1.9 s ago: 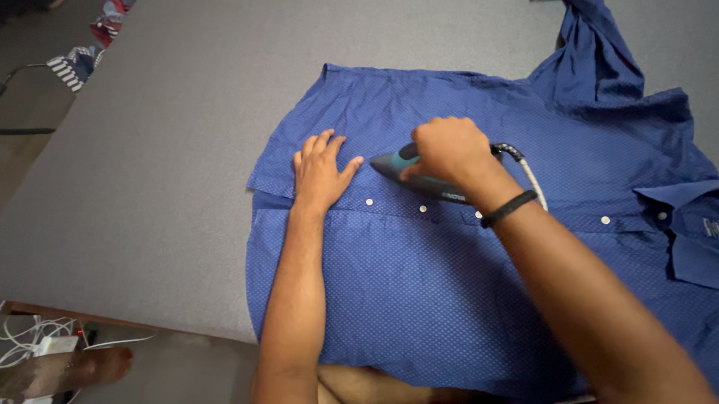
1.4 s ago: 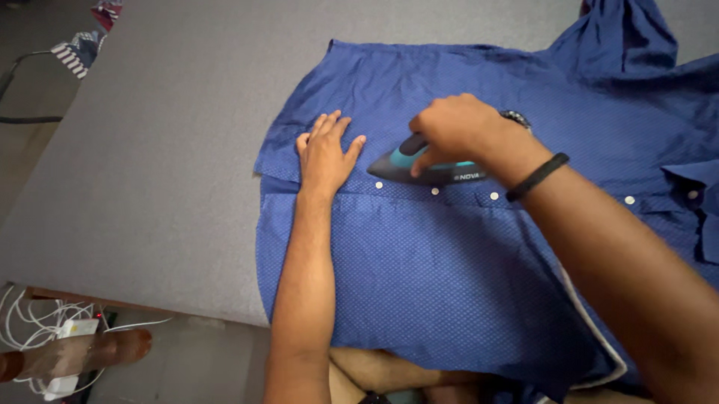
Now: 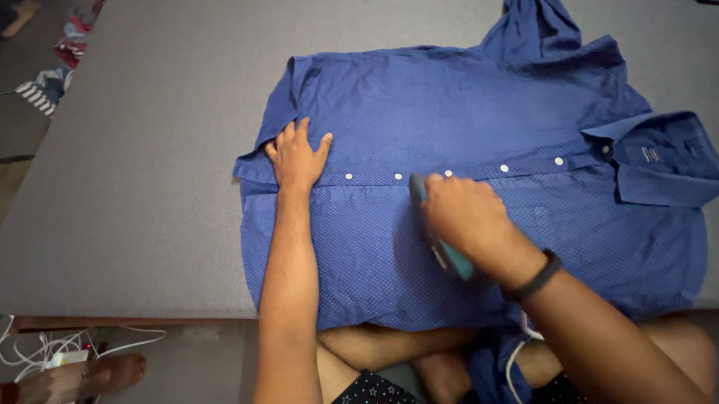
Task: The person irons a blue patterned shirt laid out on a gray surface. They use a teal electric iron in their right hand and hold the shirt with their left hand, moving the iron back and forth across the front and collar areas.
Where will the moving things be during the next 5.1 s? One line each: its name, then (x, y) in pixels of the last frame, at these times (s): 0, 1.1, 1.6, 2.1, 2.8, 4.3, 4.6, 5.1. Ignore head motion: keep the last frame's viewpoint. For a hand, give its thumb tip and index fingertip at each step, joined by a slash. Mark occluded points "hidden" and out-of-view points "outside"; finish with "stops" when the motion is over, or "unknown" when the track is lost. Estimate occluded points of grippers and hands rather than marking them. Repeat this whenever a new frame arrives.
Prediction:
teal electric iron: (445, 233) (488, 222) (480, 201) (483, 212) (486, 210) (557, 215) (545, 193) (548, 202)
right hand: (425, 199)/(441, 196) (473, 186)/(485, 178) (468, 168)/(479, 157) (473, 174)/(479, 173) (473, 178)/(482, 172) (558, 181)/(547, 162) (546, 160)/(534, 140) (552, 167)/(551, 156)

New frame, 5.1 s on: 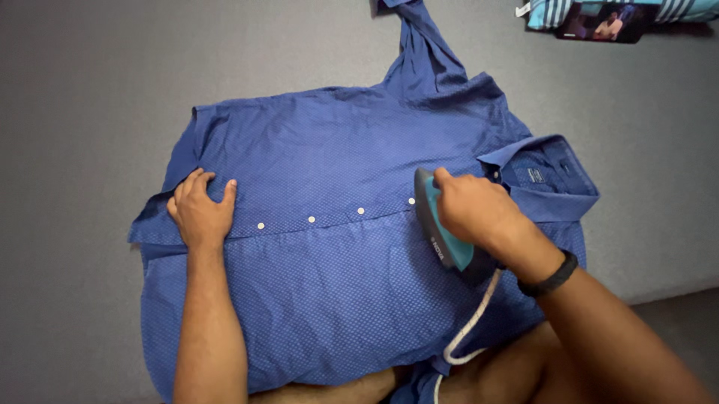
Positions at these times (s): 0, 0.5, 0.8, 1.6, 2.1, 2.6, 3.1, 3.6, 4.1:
teal electric iron: (447, 224) (446, 221) (445, 223) (450, 227) (449, 224) (453, 239) (402, 194) (327, 185) (308, 177)
left hand: (233, 184)/(210, 175) (232, 180)/(209, 172) (230, 180)/(209, 172) (233, 183)/(211, 175) (231, 183)/(211, 174) (234, 183)/(214, 176) (227, 184)/(203, 171) (223, 187)/(200, 173) (225, 166)/(198, 139)
right hand: (445, 193)/(444, 182) (444, 188)/(441, 181) (442, 191)/(442, 182) (445, 195)/(442, 186) (444, 195)/(441, 182) (445, 217)/(442, 196) (393, 180)/(379, 152) (312, 179)/(306, 158) (290, 173)/(287, 155)

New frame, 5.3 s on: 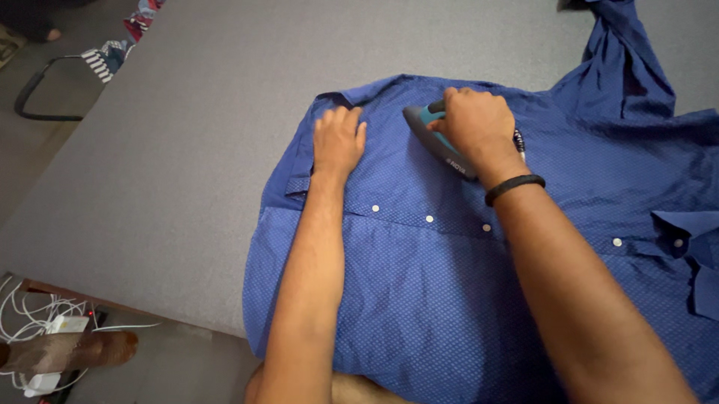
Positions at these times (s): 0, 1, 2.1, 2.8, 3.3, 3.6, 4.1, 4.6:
teal electric iron: (449, 138) (453, 129) (451, 134) (450, 162) (444, 169) (440, 175) (425, 188) (420, 182)
left hand: (365, 127)/(360, 109) (379, 125)/(357, 100) (376, 128)/(355, 104) (373, 131)/(357, 108) (370, 169)/(347, 136) (374, 173)/(345, 140) (381, 179)/(346, 142) (380, 179)/(347, 143)
right hand: (431, 126)/(450, 107) (433, 118)/(448, 101) (430, 128)/(450, 106) (419, 171)/(456, 145) (418, 175)/(451, 144) (418, 190)/(450, 159) (404, 215)/(432, 177) (398, 210)/(431, 171)

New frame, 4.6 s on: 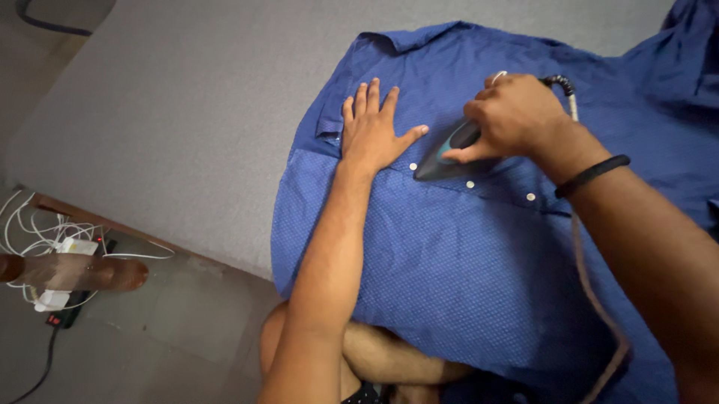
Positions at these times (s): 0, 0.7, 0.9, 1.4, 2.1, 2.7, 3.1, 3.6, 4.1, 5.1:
teal electric iron: (472, 136) (508, 119) (529, 124) (532, 140) (572, 114) (613, 148) (619, 157) (642, 148) outside (710, 183)
left hand: (424, 130)/(391, 87) (425, 130)/(391, 87) (426, 130)/(392, 87) (427, 129)/(393, 85) (430, 129)/(398, 84) (434, 126)/(401, 81) (435, 124)/(400, 81) (437, 123)/(402, 79) stops
right hand: (444, 164)/(485, 126) (480, 133)/(513, 104) (503, 141)/(528, 110) (511, 189)/(527, 147) (534, 129)/(569, 90) (588, 193)/(618, 155) (581, 204)/(616, 168) (596, 166)/(641, 133) (679, 198)/outside (669, 245)/(702, 193)

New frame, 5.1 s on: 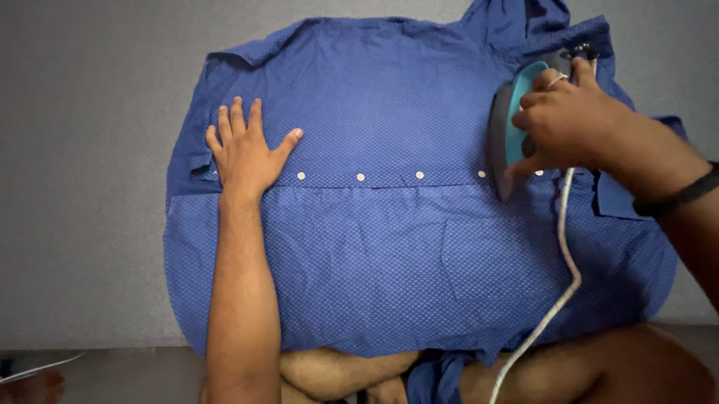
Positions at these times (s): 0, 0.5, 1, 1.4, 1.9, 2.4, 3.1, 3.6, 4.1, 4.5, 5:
teal electric iron: (524, 121) (519, 111) (518, 93) (508, 86) (458, 127) (446, 139) (419, 112) (387, 150) (393, 105) (367, 103) (384, 106)
left hand: (300, 133)/(253, 101) (300, 135)/(253, 101) (299, 134)/(251, 102) (298, 135)/(251, 103) (293, 132)/(246, 101) (291, 131)/(244, 102) (288, 132)/(240, 105) (285, 131)/(237, 105) (277, 129)/(228, 107) stops
right hand: (514, 182)/(524, 130) (508, 170)/(520, 119) (508, 153)/(519, 104) (496, 136)/(517, 94) (446, 183)/(463, 138) (441, 196)/(452, 145) (400, 154)/(425, 115) (378, 206)/(394, 154) (352, 121)/(391, 73) (321, 101)/(357, 82) (363, 94)/(377, 69)

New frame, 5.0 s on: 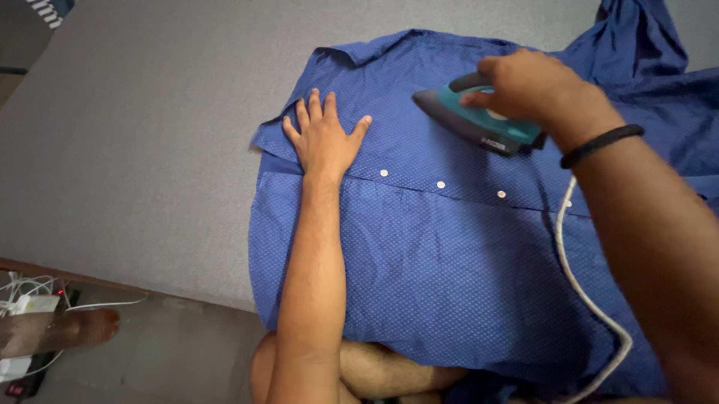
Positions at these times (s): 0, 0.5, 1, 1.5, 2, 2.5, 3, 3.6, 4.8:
teal electric iron: (483, 114) (546, 202) (554, 258) (559, 246) (555, 237) (554, 253) (554, 253) (558, 278) (488, 254)
left hand: (368, 121)/(327, 93) (373, 114)/(333, 88) (377, 114)/(338, 88) (379, 111)/(343, 87) (378, 108)/(342, 87) (376, 110)/(342, 90) (374, 114)/(346, 96) (374, 116)/(350, 97) (367, 118)/(357, 114)
right hand: (466, 100)/(484, 77) (544, 173)/(547, 146) (560, 226)/(566, 204) (565, 211)/(572, 198) (567, 198)/(568, 195) (571, 216)/(570, 210) (563, 221)/(569, 210) (556, 251)/(563, 231) (487, 227)/(495, 213)

